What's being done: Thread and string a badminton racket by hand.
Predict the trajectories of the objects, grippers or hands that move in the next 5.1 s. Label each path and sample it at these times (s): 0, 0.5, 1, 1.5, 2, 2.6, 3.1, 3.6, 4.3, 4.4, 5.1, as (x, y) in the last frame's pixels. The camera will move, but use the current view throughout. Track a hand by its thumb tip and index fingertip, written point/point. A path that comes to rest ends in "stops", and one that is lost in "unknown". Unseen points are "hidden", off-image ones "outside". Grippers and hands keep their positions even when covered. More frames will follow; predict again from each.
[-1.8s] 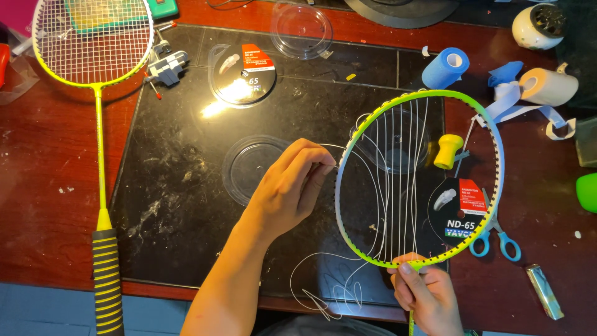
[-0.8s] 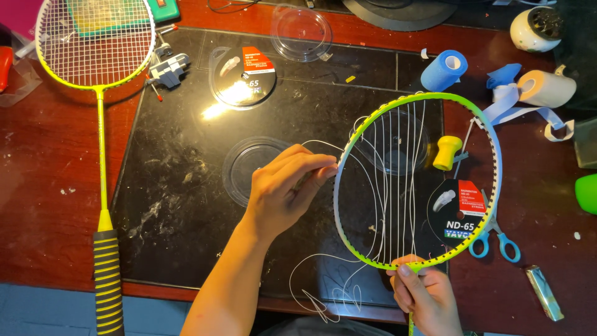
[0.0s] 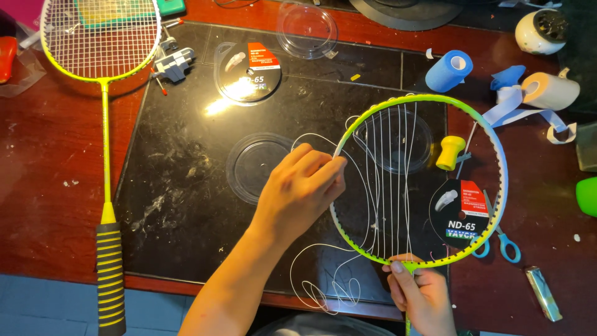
partly strung yellow-green badminton racket: (419, 187) (415, 188) (427, 174) (423, 174) (417, 176) (414, 173) (418, 175) (429, 170) (446, 157) (445, 156) (438, 159)
white racket string: (372, 210) (374, 212) (384, 208) (397, 200) (402, 193) (411, 163) (389, 186) (386, 204) (390, 183) (394, 186) (418, 174)
left hand: (338, 176)/(341, 166) (334, 198)/(337, 185) outside (349, 175)/(344, 186) (436, 177)/(398, 191) (408, 182)/(456, 165) (364, 156)/(367, 146) (376, 295)/(376, 294) outside outside (380, 154)/(350, 153)
right hand: (396, 265)/(386, 270) (398, 264)/(386, 270) (408, 256)/(397, 261) (406, 254)/(395, 259) (402, 253)/(390, 261) (399, 249)/(391, 256) (401, 248)/(389, 258) (411, 245)/(398, 252) (425, 238)/(412, 246) (424, 239)/(411, 248) (416, 240)/(404, 249)

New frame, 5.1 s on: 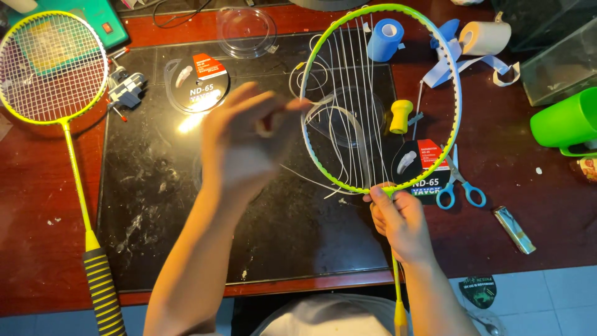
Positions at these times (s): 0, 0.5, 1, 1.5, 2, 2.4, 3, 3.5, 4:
white racket string: (338, 121) (347, 127) (332, 144) (339, 161) (336, 163) (333, 154) (326, 140) (325, 136) (322, 143)
left hand: (299, 110)/(275, 115) (333, 196)/(303, 204) (316, 186)/(308, 190) (354, 272)/(341, 268) (331, 259)/(320, 257) (328, 229)/(320, 202) (280, 200)/(301, 176) (302, 203)/(313, 179) (301, 202)/(317, 171)

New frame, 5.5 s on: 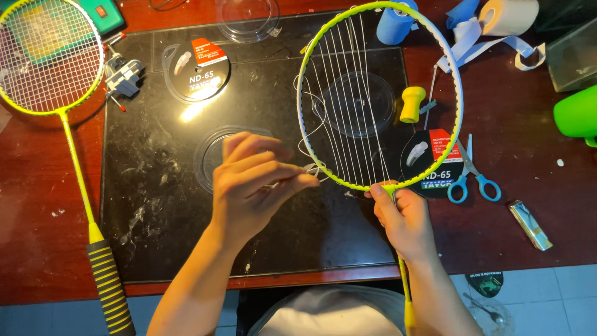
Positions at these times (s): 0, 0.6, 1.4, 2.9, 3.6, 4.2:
partly strung yellow-green badminton racket: (381, 109) (378, 107) (371, 108) stops
left hand: (316, 183)/(297, 178) (329, 175)/(331, 167) (326, 174)/(320, 168) (318, 175)/(315, 169) stops
right hand: (376, 189)/(370, 199) (376, 190)/(369, 199) (373, 191)/(367, 201) (371, 197)/(365, 210) stops

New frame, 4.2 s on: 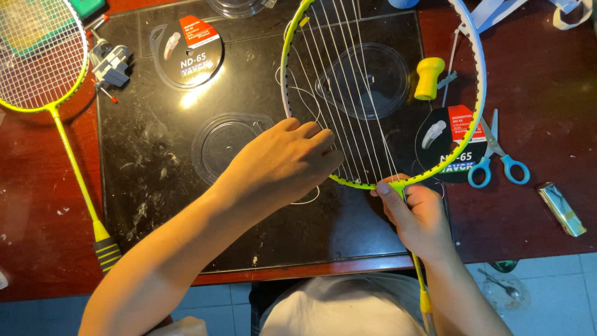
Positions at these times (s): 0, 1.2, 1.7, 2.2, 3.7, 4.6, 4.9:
partly strung yellow-green badminton racket: (383, 88) (381, 95) (383, 97) (384, 100) (382, 99) (376, 95) (374, 95)
white racket string: (333, 107) (338, 111) (337, 113) (338, 115) (340, 115) stops
left hand: (321, 170)/(320, 162) (322, 184)/(313, 176) (320, 187)/(313, 181) (318, 189)/(315, 181) (321, 198)/(313, 188) (328, 199)/(322, 188) (328, 199)/(324, 187)
right hand: (384, 188)/(376, 200) (393, 197)/(379, 203) (390, 199)/(384, 209) (388, 200)/(387, 211) (375, 200)/(390, 212) (365, 199)/(397, 202) (361, 198)/(397, 194)

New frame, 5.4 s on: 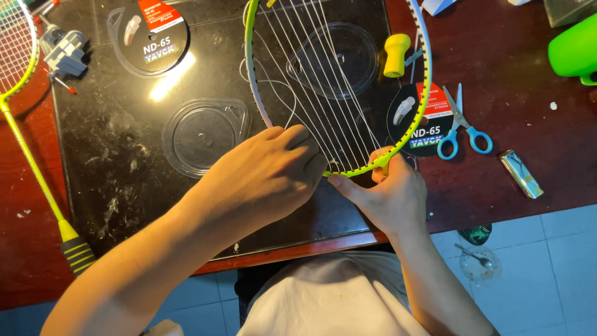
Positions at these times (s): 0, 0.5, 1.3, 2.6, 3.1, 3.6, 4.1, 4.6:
partly strung yellow-green badminton racket: (340, 75) (347, 78) (355, 79) (365, 72) (367, 68) (398, 56) stops
white racket string: (312, 93) (303, 106) (313, 97) (324, 100) (325, 96) (342, 101) (340, 95) (331, 98)
left hand: (307, 182)/(301, 170) (294, 184)/(290, 170) (307, 181)/(303, 172) (305, 176)/(308, 164) (305, 172)/(317, 150) (325, 252)/(315, 250) (317, 163)/(316, 163) (271, 212)/(255, 209)
right hand: (333, 185)/(376, 166) (344, 187)/(372, 184) (347, 192)/(376, 190) (349, 181)/(370, 186) (356, 173)/(371, 186) (369, 156)/(382, 170) stops

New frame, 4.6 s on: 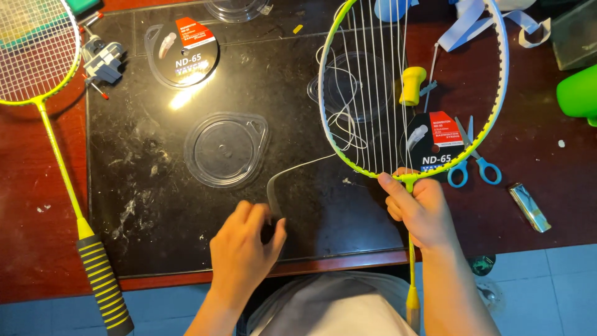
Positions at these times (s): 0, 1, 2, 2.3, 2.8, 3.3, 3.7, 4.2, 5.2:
partly strung yellow-green badminton racket: (413, 88) (426, 84) (430, 79) (432, 77) (423, 82) (417, 88) (407, 89) (406, 86) (401, 69)
white racket string: (350, 121) (361, 129) (359, 114) (359, 132) (358, 136) (354, 142) (348, 132) (338, 138) (331, 144)
left hand: (286, 222)/(271, 218) (352, 260)/(350, 256) (340, 158)/(337, 158) (331, 239)/(325, 238) (339, 270)/(332, 265) (344, 268)/(333, 262) (343, 263)/(337, 254) (309, 201)/(316, 194) (289, 148)/(298, 147)
right hand: (385, 179)/(396, 192) (392, 177)/(402, 189) (396, 174)/(405, 186) (397, 173)/(408, 184) (392, 181)/(399, 190) (389, 185)/(397, 194) (382, 185)/(391, 195) (382, 183)/(390, 191) (381, 173)/(389, 184)

